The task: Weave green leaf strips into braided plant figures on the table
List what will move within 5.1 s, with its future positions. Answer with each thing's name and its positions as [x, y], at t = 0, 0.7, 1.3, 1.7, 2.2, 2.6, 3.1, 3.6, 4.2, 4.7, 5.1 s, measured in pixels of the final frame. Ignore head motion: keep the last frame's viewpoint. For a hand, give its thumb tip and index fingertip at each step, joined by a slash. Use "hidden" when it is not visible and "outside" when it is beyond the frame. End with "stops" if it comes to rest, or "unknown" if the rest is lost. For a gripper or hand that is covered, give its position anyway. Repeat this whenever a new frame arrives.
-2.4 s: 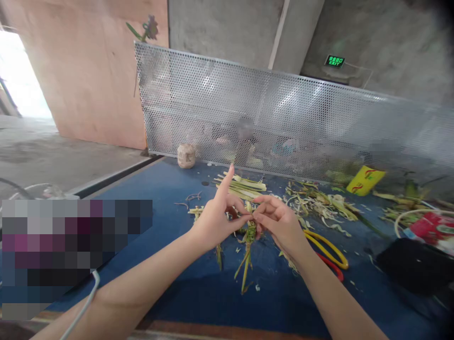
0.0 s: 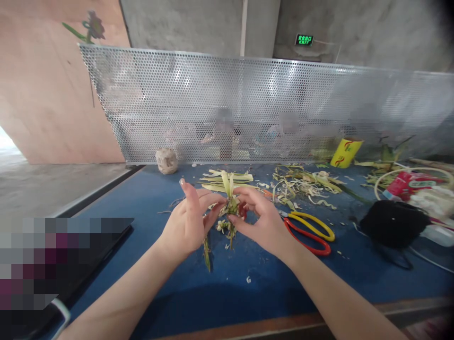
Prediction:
braided green leaf figure: [231, 208] [232, 208] [234, 209] [230, 209] [232, 228] [233, 233] [236, 237] [236, 231] [234, 225] [230, 230] [232, 225]
left hand: [222, 205]/[220, 178] [221, 204]/[184, 160] [215, 214]/[225, 197] [215, 215]/[226, 201] [219, 222]/[212, 202] [220, 224]/[231, 222] [235, 277]/[259, 276] [226, 221]/[235, 200] [229, 214]/[207, 169] [232, 213]/[207, 167] [229, 214]/[198, 165]
right hand: [231, 219]/[231, 195] [233, 216]/[228, 198] [234, 217]/[228, 200] [235, 216]/[233, 189] [234, 213]/[231, 211] [235, 212]/[238, 220] [234, 212]/[244, 222] [238, 208]/[240, 215] [239, 206]/[235, 211] [238, 208]/[235, 211] [238, 207]/[239, 211]

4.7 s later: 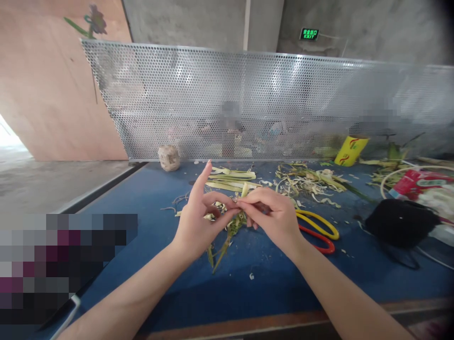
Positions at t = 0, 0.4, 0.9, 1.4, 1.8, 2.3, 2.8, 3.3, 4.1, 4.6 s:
braided green leaf figure: [234, 227] [236, 222] [239, 220] [250, 222] [250, 221] [248, 218] [247, 220] [236, 222] [228, 226] [226, 228]
left hand: [236, 210]/[211, 162] [233, 211]/[202, 160] [236, 214]/[197, 160] [234, 218]/[214, 183] [228, 221]/[243, 217] [230, 216]/[244, 203] [233, 214]/[192, 164] [228, 204]/[194, 159] [223, 207]/[195, 165] [225, 204]/[190, 164]
right hand: [242, 205]/[238, 208] [242, 204]/[243, 208] [242, 202]/[244, 205] [242, 206]/[248, 209] [241, 204]/[250, 211] [245, 201]/[242, 194] [243, 205]/[239, 199] [235, 205]/[234, 199] [233, 206]/[238, 207] [230, 211]/[233, 214]

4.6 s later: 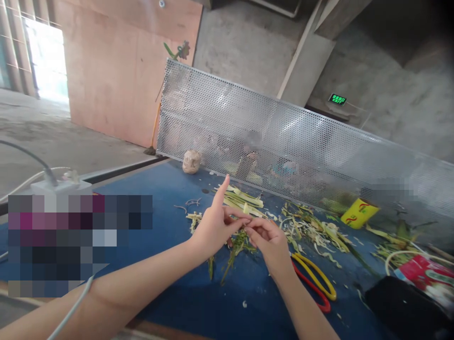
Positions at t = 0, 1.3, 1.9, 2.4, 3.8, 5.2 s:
braided green leaf figure: [239, 243] [236, 247] [235, 242] [242, 239] [242, 236] [242, 255]
left hand: [244, 220]/[226, 177] [244, 226]/[238, 193] [243, 223]/[233, 191] [243, 220]/[236, 189] [246, 220]/[239, 191] [254, 255]/[272, 206]
right hand: [245, 228]/[246, 232] [240, 235]/[238, 238] [244, 229]/[244, 235] [251, 221]/[248, 224] [249, 226]/[249, 223] [248, 258]/[251, 258]

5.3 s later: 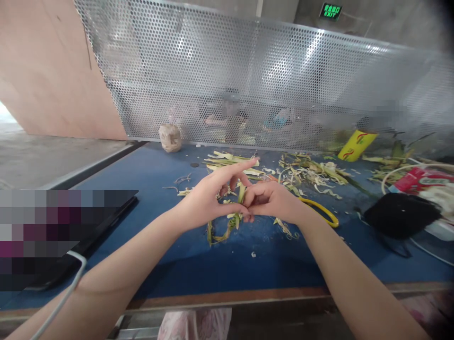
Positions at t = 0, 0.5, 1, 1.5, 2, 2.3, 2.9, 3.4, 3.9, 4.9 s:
braided green leaf figure: [236, 216] [236, 209] [230, 210] [229, 214] [230, 213] [232, 213] [236, 229] [233, 218] [233, 210] [228, 212]
left hand: [248, 211]/[257, 162] [235, 198]/[238, 166] [229, 203]/[232, 174] [232, 210]/[249, 192] [230, 204]/[220, 155] [229, 204]/[226, 159] [241, 215]/[226, 144] [231, 208]/[216, 152] [234, 195]/[216, 164] [227, 198]/[219, 179]
right hand: [244, 215]/[245, 215] [244, 203]/[242, 200] [237, 204]/[239, 203] [240, 206]/[238, 208] [238, 204]/[238, 204] [238, 205]/[242, 202] [241, 216]/[243, 212] [239, 205]/[240, 204] [233, 190]/[234, 193] [231, 195]/[231, 201]

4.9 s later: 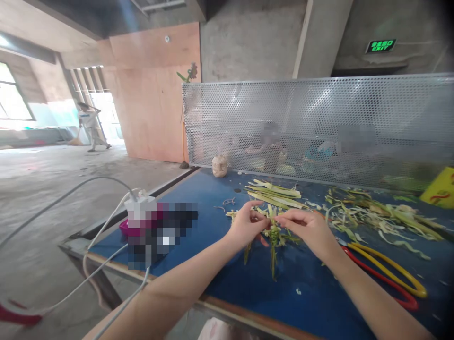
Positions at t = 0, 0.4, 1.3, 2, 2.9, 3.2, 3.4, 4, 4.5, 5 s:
braided green leaf figure: [274, 234] [282, 239] [274, 234] [277, 236] [276, 247] [271, 240] [274, 238] [279, 238] [277, 237] [274, 236]
left hand: [274, 221]/[265, 204] [280, 228]/[270, 208] [271, 224]/[262, 206] [276, 223]/[270, 197] [280, 236]/[269, 188] [276, 231]/[269, 188] [275, 231]/[274, 192] [279, 224]/[251, 184] [277, 229]/[255, 183] [276, 230]/[272, 187]
right hand: [278, 219]/[277, 225] [274, 219]/[291, 229] [271, 226]/[271, 227] [279, 219]/[279, 223] [276, 231]/[281, 236] [277, 223]/[278, 230] [277, 223]/[279, 230] [286, 223]/[292, 228] [282, 225]/[286, 228] [280, 227]/[281, 230]

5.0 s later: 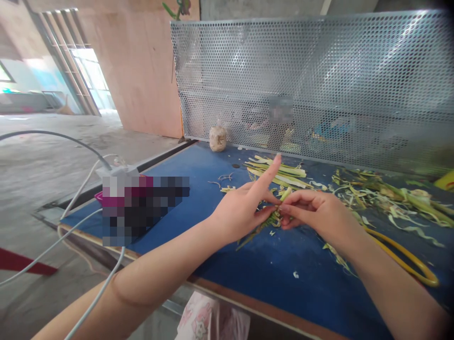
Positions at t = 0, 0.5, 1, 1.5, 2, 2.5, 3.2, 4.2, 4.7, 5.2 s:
braided green leaf figure: [272, 218] [273, 218] [273, 218] [273, 219] [273, 219] [267, 216] [275, 222] [283, 243] [275, 231] [270, 223]
left hand: [275, 211]/[276, 159] [273, 213]/[281, 161] [273, 214]/[276, 162] [271, 212]/[277, 162] [270, 213]/[275, 163] [264, 208]/[273, 160] [271, 200]/[272, 156] [273, 223]/[269, 157] [266, 216]/[274, 160] [269, 216]/[279, 162]
right hand: [280, 208]/[281, 211] [277, 211]/[278, 210] [282, 210]/[279, 212] [280, 207]/[279, 208] [281, 207]/[278, 212] [279, 205]/[274, 208] [286, 211]/[283, 216] [297, 229]/[281, 232] [281, 214]/[276, 212] [282, 214]/[284, 223]

